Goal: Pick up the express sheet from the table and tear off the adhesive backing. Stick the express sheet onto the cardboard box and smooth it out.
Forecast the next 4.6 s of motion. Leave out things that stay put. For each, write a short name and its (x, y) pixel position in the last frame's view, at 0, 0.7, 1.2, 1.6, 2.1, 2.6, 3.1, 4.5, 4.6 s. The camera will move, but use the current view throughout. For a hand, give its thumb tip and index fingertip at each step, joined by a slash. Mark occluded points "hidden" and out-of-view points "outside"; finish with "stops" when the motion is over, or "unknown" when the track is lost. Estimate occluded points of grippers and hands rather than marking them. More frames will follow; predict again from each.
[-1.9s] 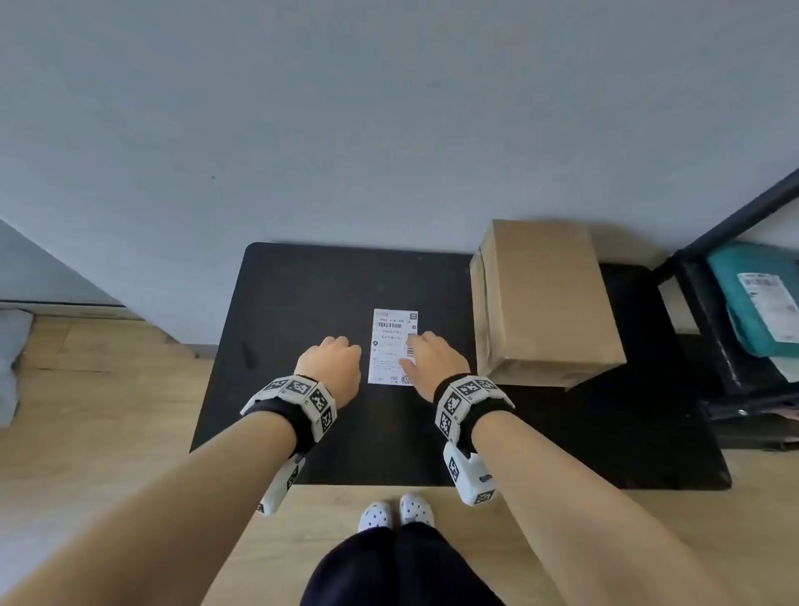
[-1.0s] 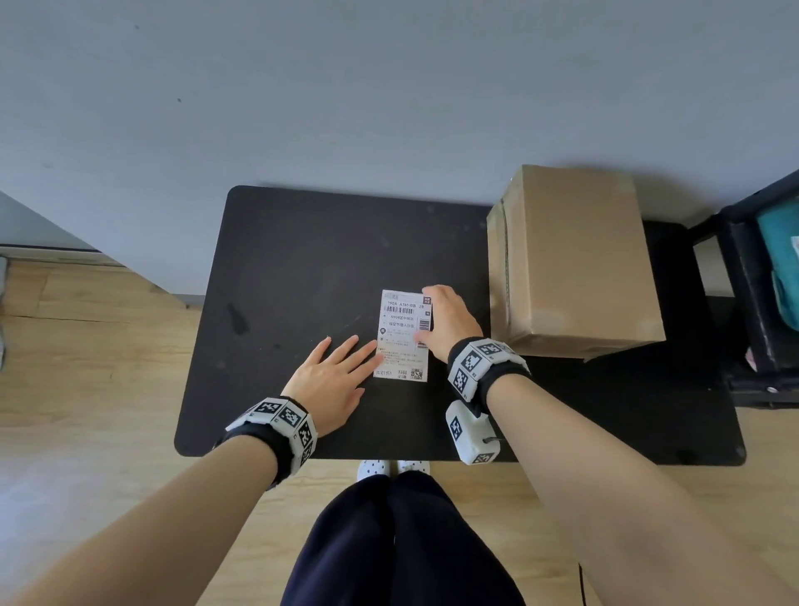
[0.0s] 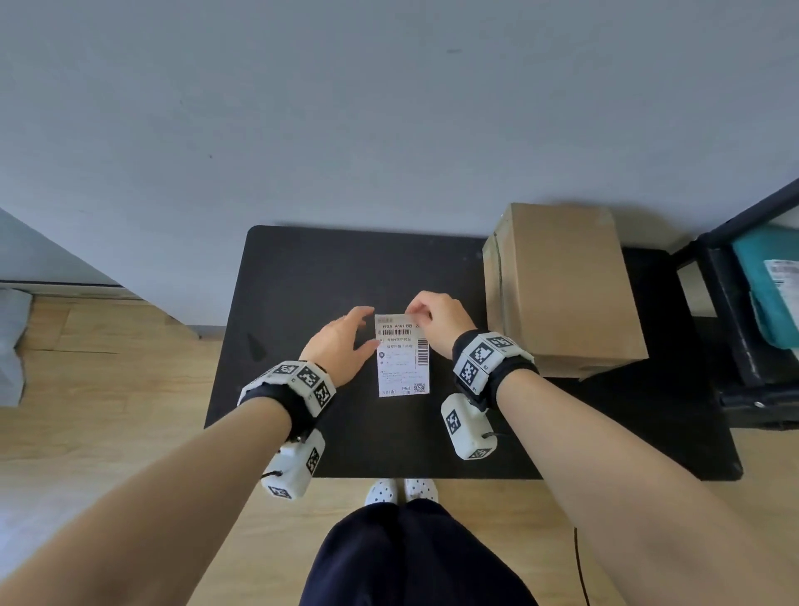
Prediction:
white printed shipping label: (402, 355) (462, 335) (500, 340) (502, 347) (479, 363) (486, 329) (482, 292) (545, 293) (555, 283)
blank white backing paper: hidden hidden hidden hidden hidden hidden (408, 308) (427, 346) (427, 346)
left hand: (378, 338)/(372, 307) (395, 294)/(403, 305) (431, 269)/(428, 278) (413, 252)/(423, 268) (432, 261)/(438, 268) (414, 282)/(421, 291) (360, 325)/(369, 331) (492, 303)/(456, 293) (489, 293)/(458, 279)
right hand: (413, 312)/(407, 316) (423, 272)/(421, 264) (429, 268)/(421, 270) (442, 278)/(430, 276) (429, 274)/(427, 270) (464, 259)/(454, 261) (492, 248)/(485, 250) (516, 236)/(502, 236) (524, 234)/(509, 236)

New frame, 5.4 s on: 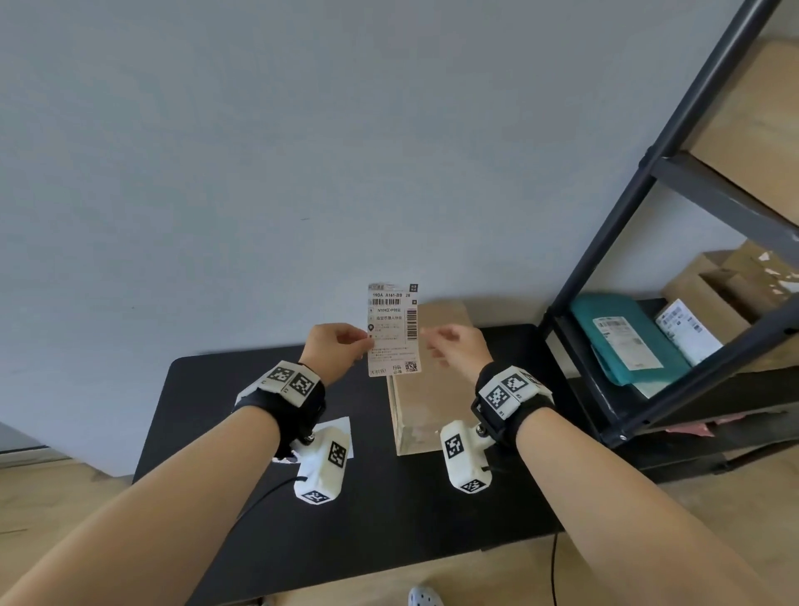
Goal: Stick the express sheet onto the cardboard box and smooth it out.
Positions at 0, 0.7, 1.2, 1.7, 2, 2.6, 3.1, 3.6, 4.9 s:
white printed shipping label: (393, 329) (434, 357) (437, 357) (437, 359) stops
left hand: (370, 340)/(370, 342) (418, 368)/(408, 363) (422, 365)/(412, 360) (422, 376)/(405, 359) (427, 393)/(408, 355) (426, 412)/(409, 353) (424, 417)/(406, 356) stops
right hand: (420, 329)/(425, 335) (448, 361)/(456, 353) (450, 361)/(458, 351) (453, 351)/(461, 339) (434, 367)/(440, 335) (406, 355)/(410, 328) (425, 401)/(413, 369) (463, 416)/(454, 385) (411, 350)/(407, 331)

